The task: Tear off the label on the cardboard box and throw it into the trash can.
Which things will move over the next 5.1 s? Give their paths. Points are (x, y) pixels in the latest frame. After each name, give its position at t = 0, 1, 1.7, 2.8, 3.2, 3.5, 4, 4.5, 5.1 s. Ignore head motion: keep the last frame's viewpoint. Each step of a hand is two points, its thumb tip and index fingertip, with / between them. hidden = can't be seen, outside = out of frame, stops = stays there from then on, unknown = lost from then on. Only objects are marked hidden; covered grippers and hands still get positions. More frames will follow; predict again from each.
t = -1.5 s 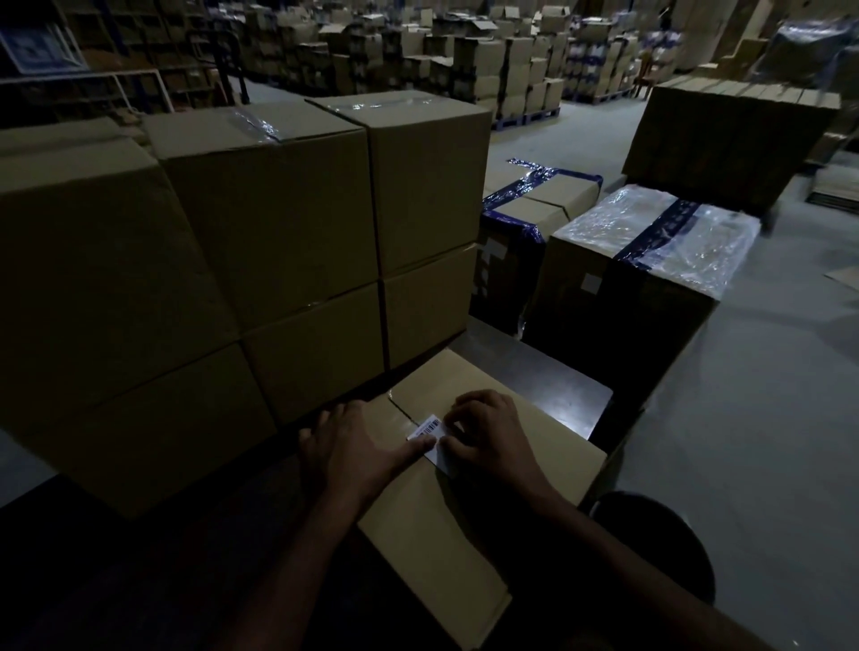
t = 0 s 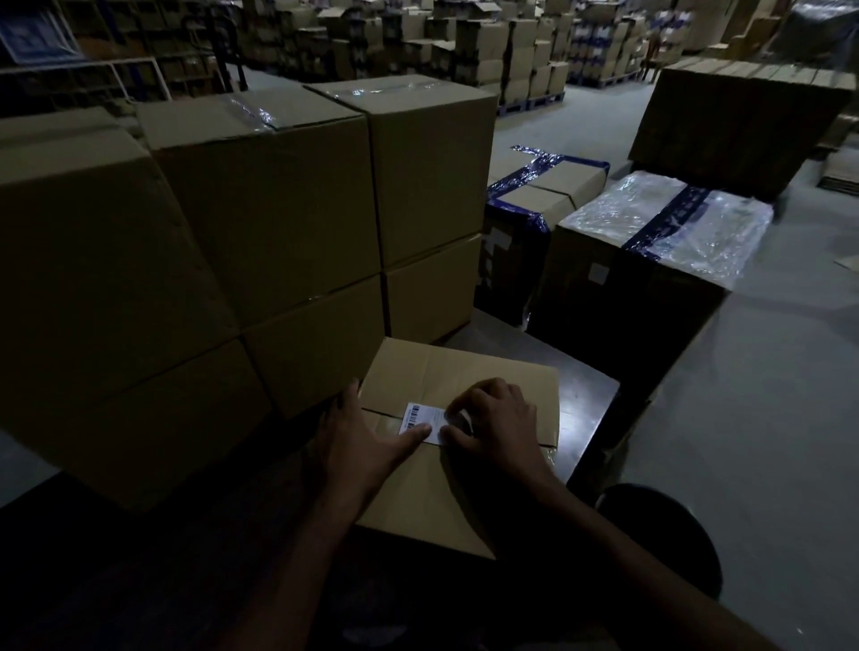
left hand: (430, 424)/(352, 377) (415, 429)/(328, 387) (429, 421)/(339, 375) (413, 422)/(330, 407) (428, 433)/(330, 386) (428, 425)/(341, 363) (427, 427)/(340, 368) stops
right hand: (443, 423)/(450, 406) (476, 431)/(472, 406) (450, 423)/(451, 410) (459, 451)/(471, 423) (456, 424)/(460, 406) (452, 428)/(460, 414) (448, 429)/(454, 409) (444, 424)/(445, 394) (467, 435)/(473, 413)

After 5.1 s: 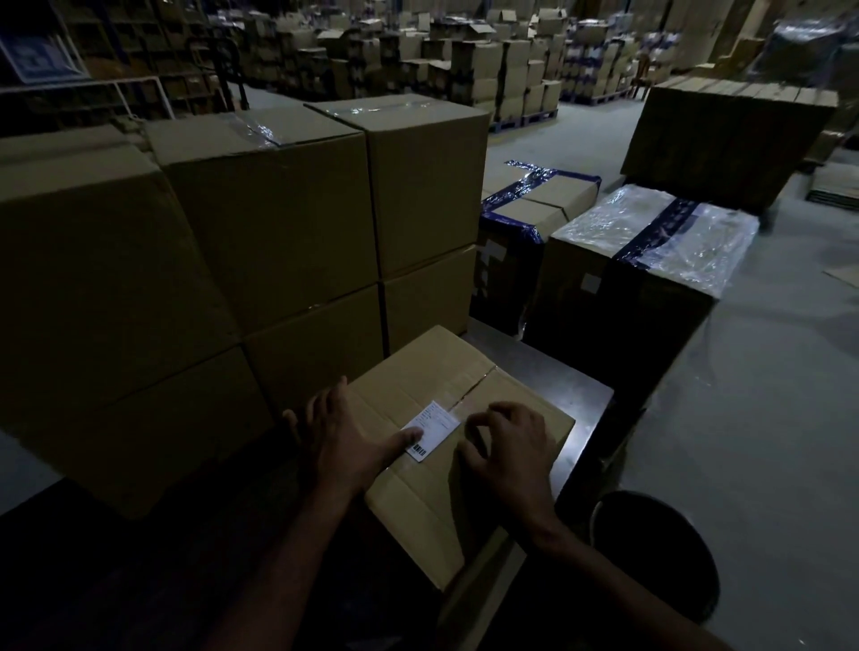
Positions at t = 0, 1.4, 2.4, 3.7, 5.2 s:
brown cardboard box: (446, 456) (443, 452) (459, 463) stops
white barcode label: (429, 430) (439, 440) (468, 441) (460, 434) (458, 436)
left hand: (422, 427)/(337, 376) (441, 443)/(357, 381) (418, 452)/(338, 386) (453, 431)/(380, 373) (448, 435)/(383, 381)
right hand: (463, 437)/(468, 417) (450, 429)/(454, 412) (470, 420)/(464, 401) stops

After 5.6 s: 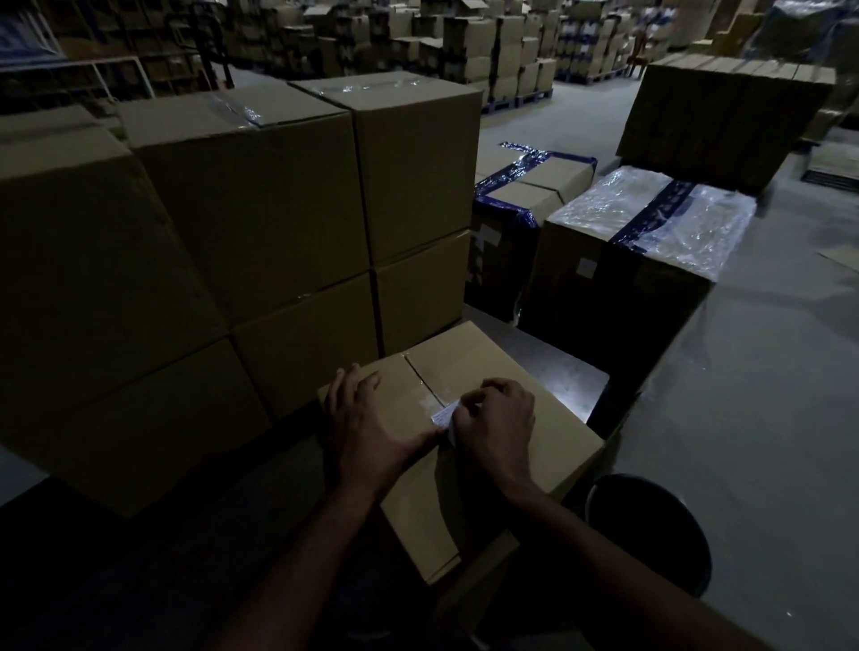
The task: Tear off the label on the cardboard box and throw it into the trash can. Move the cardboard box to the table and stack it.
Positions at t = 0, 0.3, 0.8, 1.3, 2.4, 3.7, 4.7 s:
brown cardboard box: (456, 454) (458, 453) (458, 454) (457, 453) (440, 411) (455, 421) (418, 444)
white barcode label: (448, 420) (448, 419) (450, 422) (450, 421) (540, 411) hidden hidden
left hand: (443, 425)/(376, 374) (443, 424)/(378, 375) (444, 425)/(379, 375) (446, 427)/(380, 375) (452, 376)/(437, 349) (683, 472)/(664, 450) (374, 422)/(294, 424)
right hand: (464, 404)/(467, 395) (467, 404)/(468, 397) (472, 394)/(472, 397) (471, 392)/(469, 393) (552, 395)/(550, 394) (692, 482)/(694, 493) (491, 414)/(485, 369)

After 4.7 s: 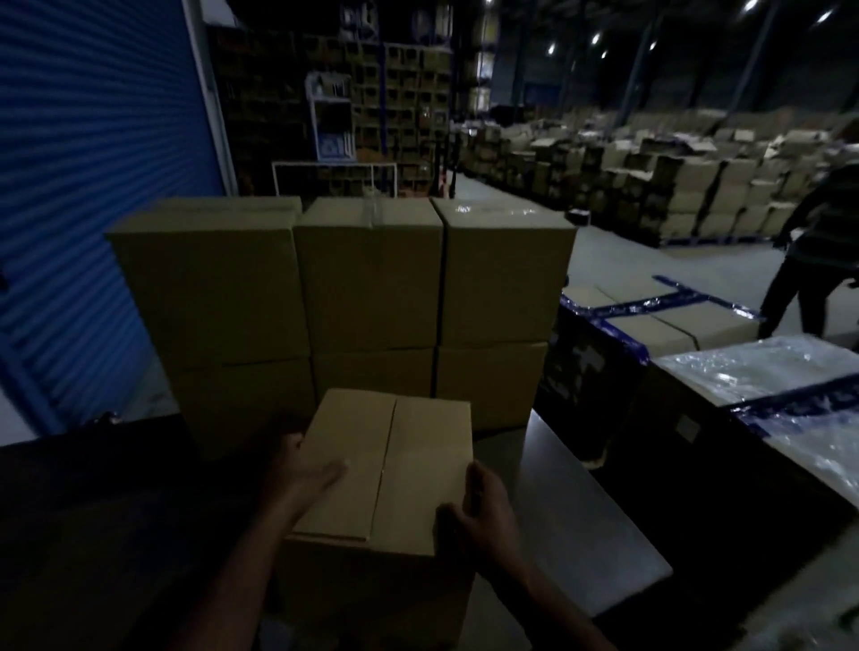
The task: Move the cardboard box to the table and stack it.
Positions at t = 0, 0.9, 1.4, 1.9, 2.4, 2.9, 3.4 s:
brown cardboard box: (383, 503) (287, 295) (195, 94) (156, 86) (176, 133) (195, 137) (203, 148)

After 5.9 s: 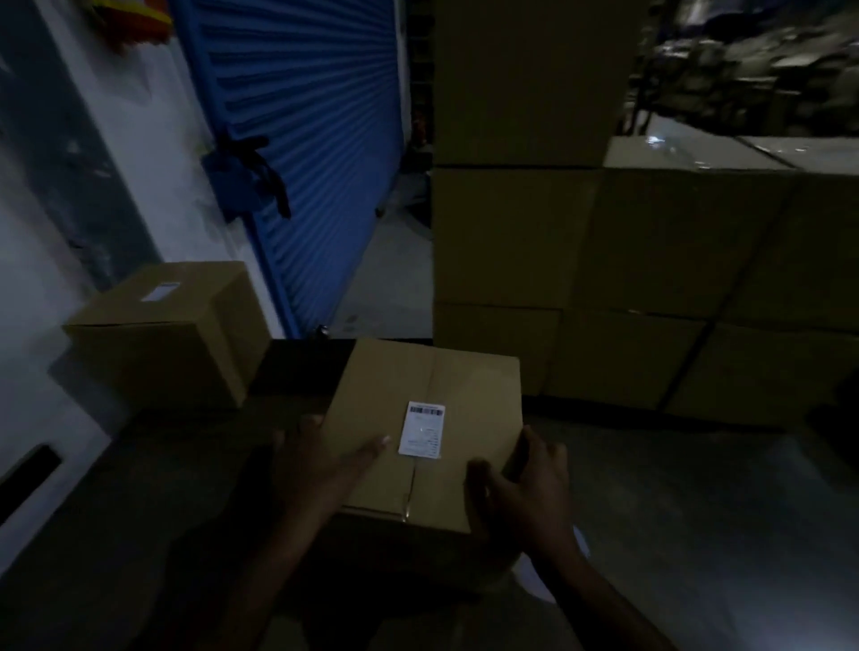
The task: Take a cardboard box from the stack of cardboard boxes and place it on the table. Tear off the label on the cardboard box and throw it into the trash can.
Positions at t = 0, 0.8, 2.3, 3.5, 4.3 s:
brown cardboard box: (424, 443) (615, 484) (641, 500) (652, 527) (659, 518)
white barcode label: (423, 430) (609, 464) (632, 470) (631, 488) (642, 479)
left hand: (390, 436)/(325, 421) (607, 477)/(538, 393) (611, 470)/(614, 378) (619, 441)/(586, 364) (634, 486)/(578, 420)
right hand: (475, 463)/(523, 424) (615, 471)/(627, 451) (645, 490)/(654, 478) (623, 486)/(629, 467) (624, 467)/(628, 457)

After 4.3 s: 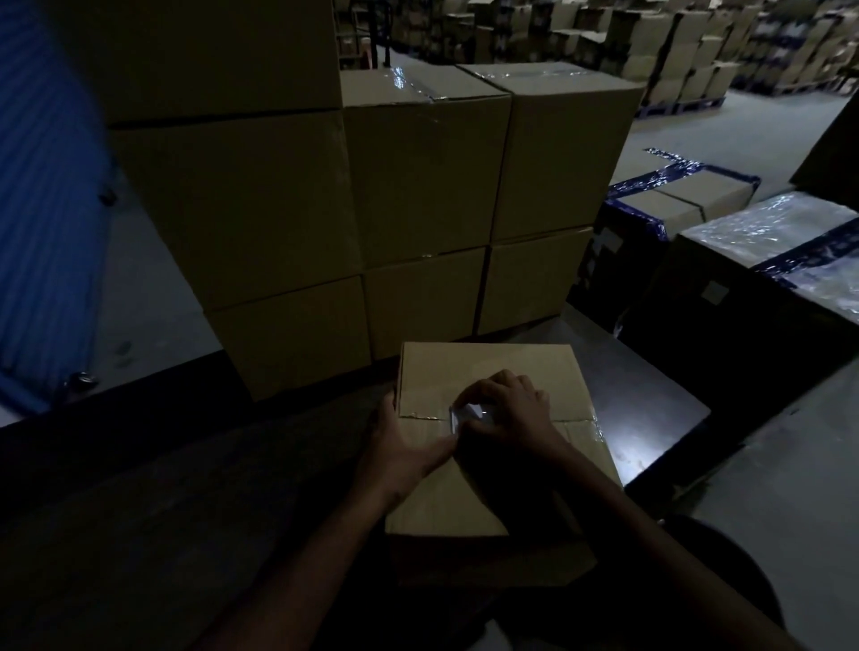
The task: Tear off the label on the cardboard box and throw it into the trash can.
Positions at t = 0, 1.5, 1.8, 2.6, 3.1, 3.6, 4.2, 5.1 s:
brown cardboard box: (497, 450) (494, 454) (493, 454) (495, 454) (494, 453) (493, 452) (492, 452) (491, 422)
white barcode label: (474, 419) (477, 421) (476, 421) (478, 420) (477, 420) (481, 419) (482, 418) (597, 423)
left hand: (469, 437)/(406, 387) (464, 440)/(393, 387) (469, 439)/(392, 385) (469, 441)/(403, 390) (468, 441)/(404, 393) (466, 439)/(398, 392) (462, 435)/(402, 390) (458, 368)/(434, 318)
right hand: (457, 416)/(457, 403) (481, 426)/(496, 407) (487, 426)/(505, 405) (501, 418)/(516, 405) (503, 407)/(513, 410) (523, 390)/(511, 402) (490, 391)/(514, 415) (611, 430)/(607, 428)

